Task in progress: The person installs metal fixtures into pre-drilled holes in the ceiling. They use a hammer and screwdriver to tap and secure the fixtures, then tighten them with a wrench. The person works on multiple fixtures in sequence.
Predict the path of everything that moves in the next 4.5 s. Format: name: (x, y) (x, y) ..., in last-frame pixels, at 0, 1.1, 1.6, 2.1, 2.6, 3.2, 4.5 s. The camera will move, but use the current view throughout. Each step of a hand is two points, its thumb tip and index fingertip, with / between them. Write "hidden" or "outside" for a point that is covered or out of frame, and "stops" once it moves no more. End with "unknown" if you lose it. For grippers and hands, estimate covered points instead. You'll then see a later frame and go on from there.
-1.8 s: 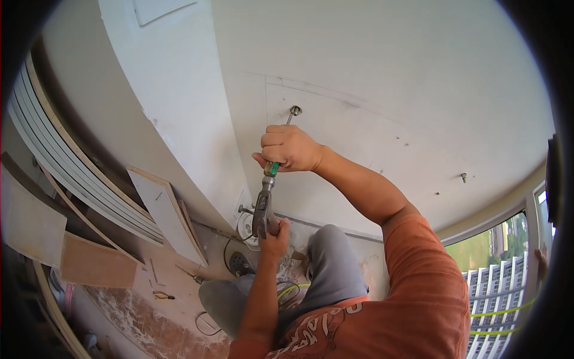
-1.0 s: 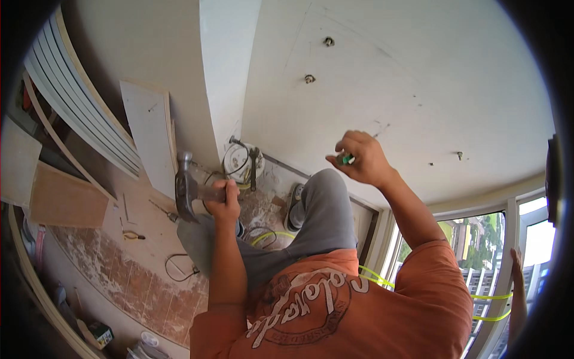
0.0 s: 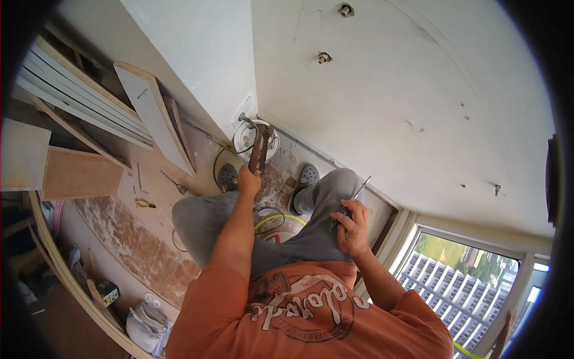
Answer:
left hand: (256, 171)/(251, 169) (244, 148)/(249, 140) (246, 149)/(247, 143) (245, 148)/(244, 143) (245, 135)/(245, 135) outside (328, 14)/(313, 11)
right hand: (343, 224)/(335, 216) (341, 226)/(333, 215) (341, 225)/(333, 214) (342, 226)/(333, 214) (337, 223)/(331, 209) (343, 212)/(344, 198) (336, 198)/(341, 191)

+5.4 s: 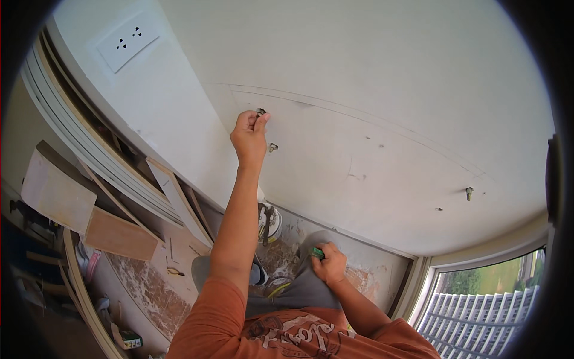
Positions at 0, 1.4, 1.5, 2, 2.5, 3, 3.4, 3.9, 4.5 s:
green-handled screwdriver: (320, 254) (320, 254) (320, 254) (319, 254) (319, 255) (276, 255) (242, 232) (238, 226) (241, 226)
dark adjustable wrench: (267, 225) (267, 225) (267, 225) (267, 225) (267, 225) (267, 225) (267, 225) (281, 223) (298, 140)
left hand: (267, 116)/(258, 115) (268, 117)/(261, 115) (266, 116)/(260, 114) (266, 117)/(259, 115) (267, 116)/(260, 118) (268, 257)/(271, 258) (234, 239)/(235, 240) (230, 233)/(233, 232) (233, 232)/(238, 229)
right hand: (315, 255)/(318, 248) (315, 257)/(318, 249) (315, 256)/(318, 248) (314, 255)/(317, 249) (314, 257)/(317, 250) (276, 261)/(269, 253) (278, 235)/(287, 232) (281, 234)/(282, 233) (291, 145)/(299, 141)

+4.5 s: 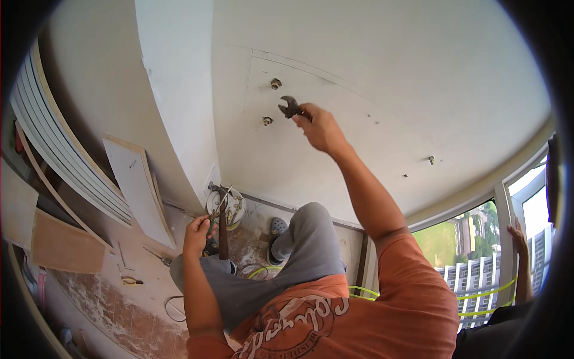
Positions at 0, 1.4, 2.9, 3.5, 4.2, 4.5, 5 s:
green-handled screwdriver: (215, 212) (220, 216) (257, 93) (261, 89) (235, 182) (235, 211) (234, 203)
dark adjustable wrench: (303, 114) (272, 126) (327, 229) (330, 230) (304, 110) (296, 95) (289, 103)
left hand: (208, 219)/(211, 217) (213, 221)/(215, 218) (270, 87)/(258, 87) (272, 87)/(260, 87) (248, 182)/(240, 181) (241, 216)/(234, 215) (241, 206)/(235, 206)
right hand: (295, 119)/(297, 116) (266, 112)/(263, 118) (306, 226)/(309, 228) (308, 223)/(309, 227) (299, 116)/(300, 119) (292, 101)/(297, 106) (284, 105)/(285, 109)

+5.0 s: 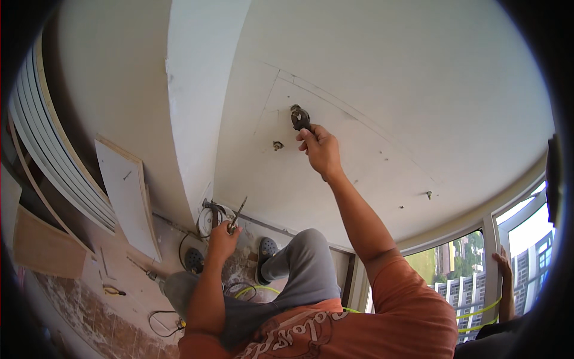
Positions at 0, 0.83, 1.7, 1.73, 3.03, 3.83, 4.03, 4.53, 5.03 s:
green-handled screwdriver: (232, 224) (224, 233) (233, 227) (233, 227) (234, 230) (232, 233) (240, 230) (234, 232) (234, 232)
dark adjustable wrench: (308, 131) (268, 174) (331, 109) (331, 109) (325, 123) (311, 130) (291, 140) (323, 136) (317, 129)
left hand: (240, 228)/(233, 227) (229, 238)/(220, 235) (239, 236)/(229, 233) (239, 236)/(229, 233) (239, 239)/(230, 235) (238, 240)/(228, 236) (244, 237)/(235, 233) (238, 241)/(229, 236) (239, 240)/(230, 236)
right hand: (301, 132)/(299, 135) (265, 160)/(261, 167) (314, 111)/(329, 113) (314, 111)/(329, 114) (318, 120)/(327, 127) (307, 127)/(311, 139) (293, 129)/(285, 136) (318, 133)/(320, 142) (312, 128)/(320, 138)

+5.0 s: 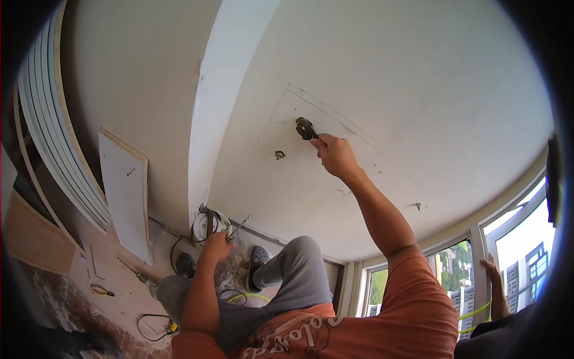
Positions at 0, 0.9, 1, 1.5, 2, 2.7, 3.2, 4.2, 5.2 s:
green-handled screwdriver: (230, 237) (240, 237) (241, 234) (263, 249) (287, 264) (282, 252) (283, 251) (258, 263) (257, 267)
dark adjustable wrench: (317, 141) (299, 150) (303, 150) (290, 204) (297, 249) (288, 247) (289, 242) (277, 252) (270, 271)
small metal nut: (300, 124) (310, 125) (313, 127) (298, 122) (298, 122) (298, 122) (304, 115) (302, 123) (302, 123)
left hand: (235, 245)/(226, 241) (243, 246)/(236, 242) (245, 245)/(239, 241) (221, 267)/(217, 264) (292, 266)/(284, 250) (288, 155)/(277, 136) (300, 116)/(291, 122) (254, 258)/(255, 253) (265, 279)/(264, 274)
right hand: (313, 140)/(320, 150) (304, 141)/(296, 148) (306, 141)/(300, 148) (293, 185)/(286, 194) (281, 242)/(280, 244) (279, 231)/(279, 239) (280, 230)/(279, 237) (255, 245)/(255, 245) (260, 262)/(253, 261)

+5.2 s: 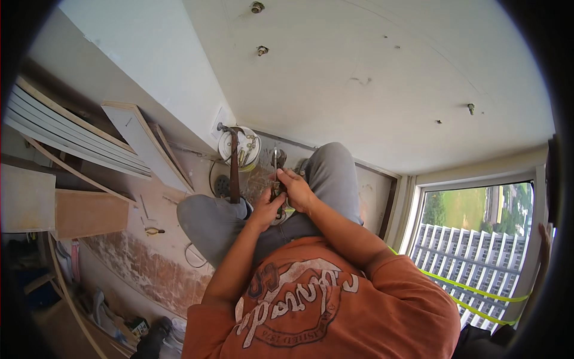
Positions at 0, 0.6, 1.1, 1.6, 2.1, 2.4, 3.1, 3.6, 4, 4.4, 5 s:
claw hammer with brown handle: (234, 164) (234, 164) (234, 164) (236, 155) (238, 152) (259, 142) (324, 143) (382, 163) (341, 180) (284, 165) (261, 146)
green-handled screwdriver: (275, 180) (298, 165) (305, 153) (307, 155) (318, 165) (404, 163) (461, 149) (465, 150) (401, 155) (263, 158) (238, 156)
dark adjustable wrench: (277, 184) (258, 169) (245, 149) stops
left hand: (283, 193)/(285, 188) (266, 179)/(258, 168) (253, 169)/(245, 159) (235, 180)/(224, 174) (240, 173)/(238, 172) (250, 166)/(250, 166) (315, 163)/(306, 167) (361, 179)/(346, 175) (332, 194)/(324, 187) (282, 181)/(275, 177) (268, 169)/(258, 167)
right hand: (277, 174)/(271, 174) (290, 158)/(291, 153) (299, 154)/(298, 147) (301, 155)/(304, 145) (311, 162)/(312, 148) (400, 161)/(396, 145) (469, 144)/(461, 131) (470, 142)/(462, 129) (396, 148)/(394, 135) (257, 157)/(261, 153) (239, 156)/(244, 154)

